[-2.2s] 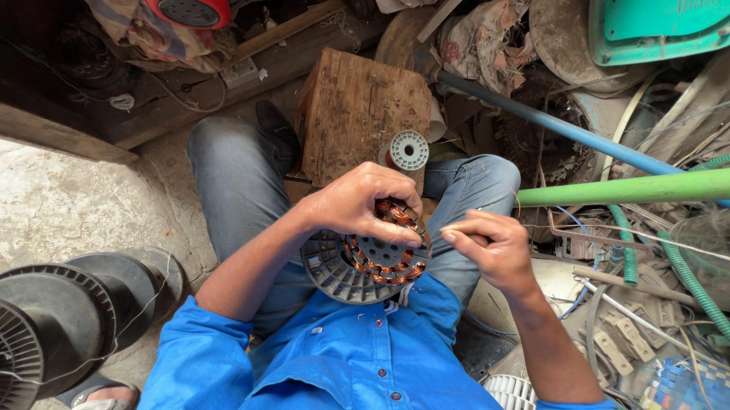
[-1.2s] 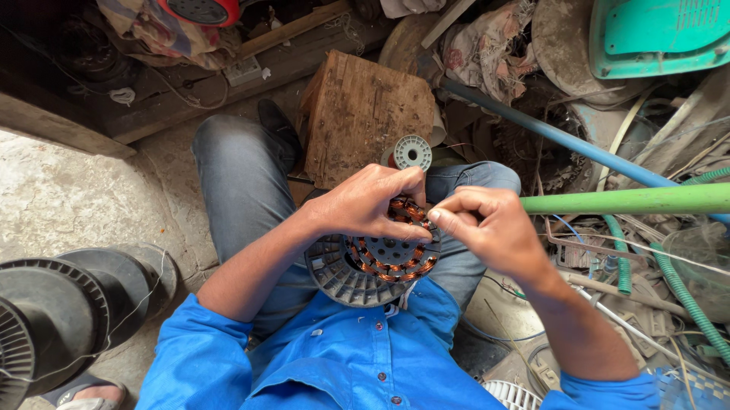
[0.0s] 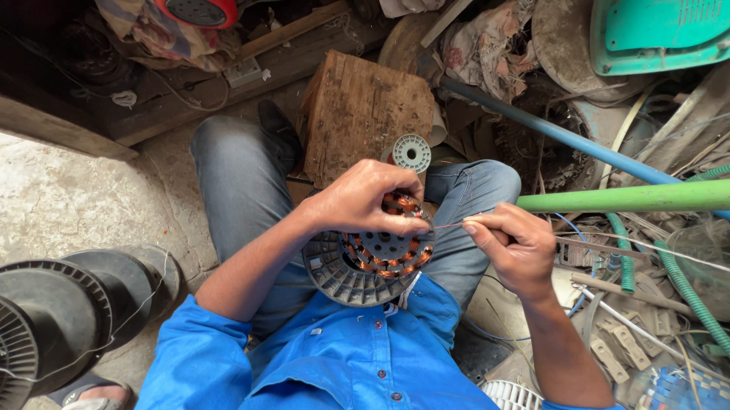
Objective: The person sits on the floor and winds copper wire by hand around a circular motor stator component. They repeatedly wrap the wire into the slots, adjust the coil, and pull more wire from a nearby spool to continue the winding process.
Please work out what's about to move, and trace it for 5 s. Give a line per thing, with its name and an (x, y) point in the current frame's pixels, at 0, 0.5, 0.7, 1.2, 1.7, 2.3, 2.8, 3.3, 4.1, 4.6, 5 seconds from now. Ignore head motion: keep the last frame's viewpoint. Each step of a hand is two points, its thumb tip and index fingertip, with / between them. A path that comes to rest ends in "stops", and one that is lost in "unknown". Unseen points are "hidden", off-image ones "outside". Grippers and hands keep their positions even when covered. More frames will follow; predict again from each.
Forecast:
thin copper wire strand: (459, 224) (433, 212) (425, 204) (428, 207) (428, 231) (445, 223) (434, 213) (429, 201) (422, 212) (434, 243) (438, 223)
left hand: (420, 231)/(411, 201) (423, 240)/(423, 207) (422, 241)/(416, 200) (425, 237)/(413, 199) (423, 212)/(425, 199) (422, 221)/(414, 197) (420, 228)/(422, 204) (422, 227)/(414, 195) (418, 215)/(415, 191) (420, 224)/(410, 200) (420, 232)/(413, 204)
right hand: (468, 225)/(471, 218) (436, 212)/(436, 210) (433, 206)/(428, 206) (434, 208)/(435, 209) (435, 239)/(431, 223) (452, 227)/(450, 221) (434, 222)/(427, 221) (436, 199)/(431, 202) (428, 215)/(431, 211) (443, 252)/(442, 243) (448, 227)/(447, 224)

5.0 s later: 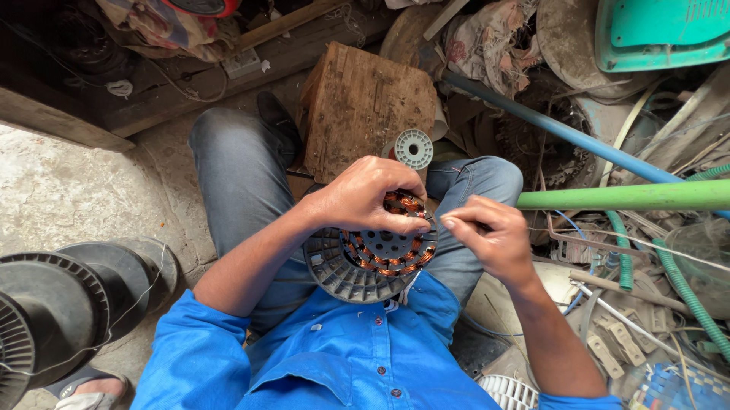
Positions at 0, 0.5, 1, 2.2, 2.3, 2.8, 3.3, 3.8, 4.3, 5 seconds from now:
round motor stator with copper coils: (388, 232) (392, 232) (391, 234) (384, 249) (384, 249) (383, 245) (382, 234) stops
thin copper wire strand: (439, 220) (429, 195) (424, 226) (423, 115) (417, 124) (495, 240) (502, 229) (486, 212) (470, 194) (434, 224)
left hand: (421, 229)/(415, 201) (426, 230)/(413, 187) (427, 234)/(435, 201) (406, 255)/(403, 228) (407, 255)/(404, 229) (411, 247)/(410, 225) (415, 227)/(410, 205) (418, 212)/(411, 198) stops
right hand: (450, 224)/(449, 220) (436, 198)/(437, 200) (433, 236)/(435, 225) (423, 110)/(419, 105) (424, 122)/(419, 115) (612, 135)/(603, 130) (650, 175)/(658, 156) (573, 312)/(538, 295) (496, 254)/(556, 206) (440, 232)/(441, 224)

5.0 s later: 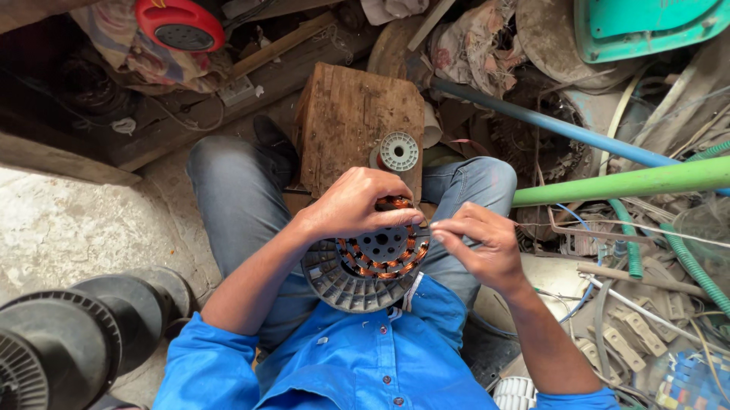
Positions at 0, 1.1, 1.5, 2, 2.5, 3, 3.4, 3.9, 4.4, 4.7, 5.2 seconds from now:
round motor stator with copper coils: (382, 238) (387, 252) (386, 254) (387, 243) (388, 242) (387, 244) (388, 240) (383, 243) (383, 245) (384, 247) (386, 241)
thin copper wire strand: (431, 229) (435, 269) (433, 251) (426, 209) (429, 215) (419, 211) (420, 216) (418, 248) (431, 238) (420, 225) (420, 199)
left hand: (416, 223)/(402, 205) (415, 258)/(409, 224) (415, 264)/(410, 230) (421, 246)/(415, 206) (423, 243)/(412, 205) (416, 248)/(404, 211) (417, 233)/(403, 202) (415, 240)/(401, 219) (410, 243)/(398, 220) (408, 249)/(402, 225) (418, 235)/(404, 207)
right hand: (438, 236)/(438, 228) (442, 271)/(442, 267) (439, 252)/(441, 254) (433, 211)/(430, 222) (436, 216)/(434, 217) (426, 215)/(426, 210) (426, 220)/(426, 219) (425, 258)/(423, 245) (440, 242)/(440, 237) (425, 228)/(423, 227) (423, 200)/(424, 206)

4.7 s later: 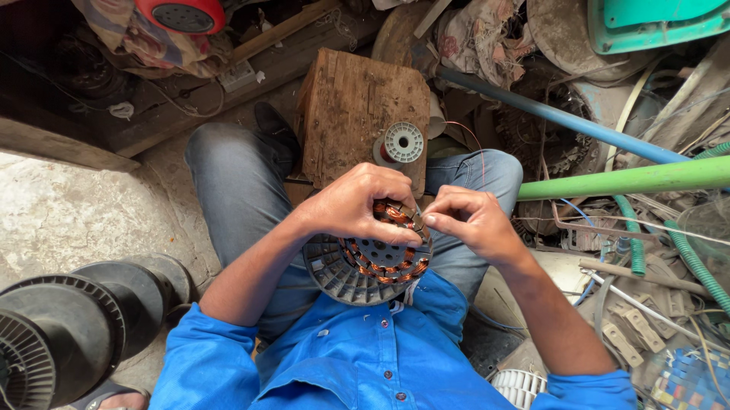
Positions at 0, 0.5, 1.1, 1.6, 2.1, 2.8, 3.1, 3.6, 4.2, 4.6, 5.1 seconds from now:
thin copper wire strand: (423, 218) (423, 192) (416, 189) (421, 198) (426, 234) (431, 228) (429, 242) (429, 227) (424, 186) (426, 202) (436, 257)
left hand: (412, 243)/(406, 218) (421, 229)/(408, 199) (422, 227)/(415, 176) (420, 223)/(411, 179) (419, 218)/(413, 199) (409, 231)/(403, 205) (412, 233)/(402, 202) (414, 241)/(404, 209) (425, 223)/(414, 175) (424, 218)/(413, 181) (419, 239)/(417, 203)
right hand: (428, 221)/(426, 220) (427, 193)/(427, 199) (424, 188)/(419, 193) (430, 203)/(428, 204) (430, 241)/(427, 233) (438, 234)/(434, 227) (438, 245)/(436, 238) (436, 234)/(432, 231) (429, 188)/(429, 195) (433, 204)/(436, 202) (447, 260)/(442, 254)

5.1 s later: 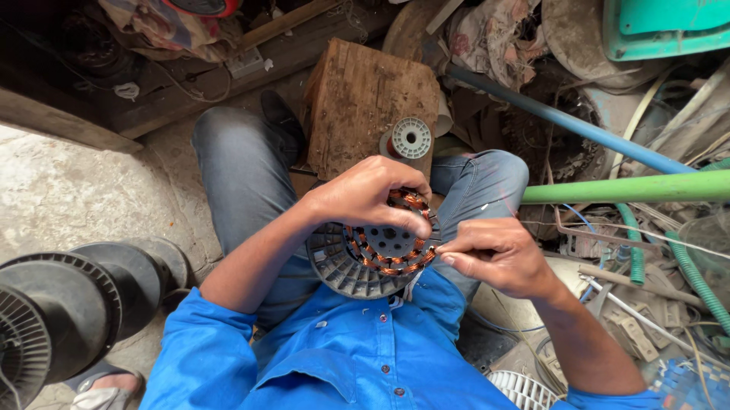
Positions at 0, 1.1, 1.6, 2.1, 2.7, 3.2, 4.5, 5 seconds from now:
round motor stator with copper coils: (391, 232) (416, 196) (416, 197) (419, 196) (422, 197) (428, 194) (420, 190) (421, 196)
thin copper wire strand: (438, 254) (433, 237) (468, 221) (477, 206) (458, 180) (464, 158) (468, 196) (458, 177)
left hand: (422, 235)/(422, 199) (441, 193)/(442, 176) (440, 207)/(440, 175) (443, 205)/(445, 172) (443, 207)/(450, 171) (458, 205)/(451, 160) (452, 183)/(442, 155) (451, 200)/(446, 165)
right hand: (448, 258)/(444, 252) (438, 243)/(435, 234) (476, 225)/(476, 219) (484, 206)/(486, 202) (454, 183)/(455, 181) (468, 162)/(464, 169) (479, 198)/(481, 191) (456, 185)/(456, 177)

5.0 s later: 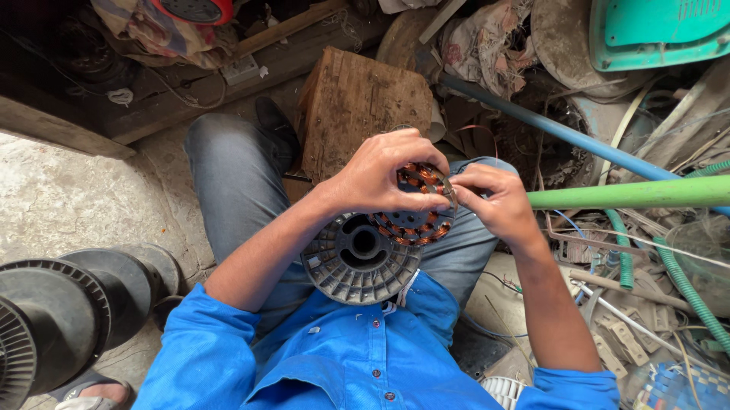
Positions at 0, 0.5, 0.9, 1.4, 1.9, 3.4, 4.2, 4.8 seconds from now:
thin copper wire strand: (451, 183) (456, 172) (442, 195) (443, 230) (466, 198) (452, 176) (455, 179) (426, 221)
left hand: (443, 206)/(439, 171) (448, 212)/(440, 169) (448, 200)/(441, 161) (446, 204)/(436, 171) (443, 214)/(434, 177) (444, 221)/(442, 180) (447, 212)/(454, 174) (435, 197)/(445, 174)
right hand: (449, 192)/(449, 184) (460, 175)/(460, 175) (449, 201)/(450, 196) (453, 234)/(453, 224) (472, 203)/(472, 199) (452, 180)/(450, 179) (460, 181)/(458, 184) (431, 226)/(431, 216)

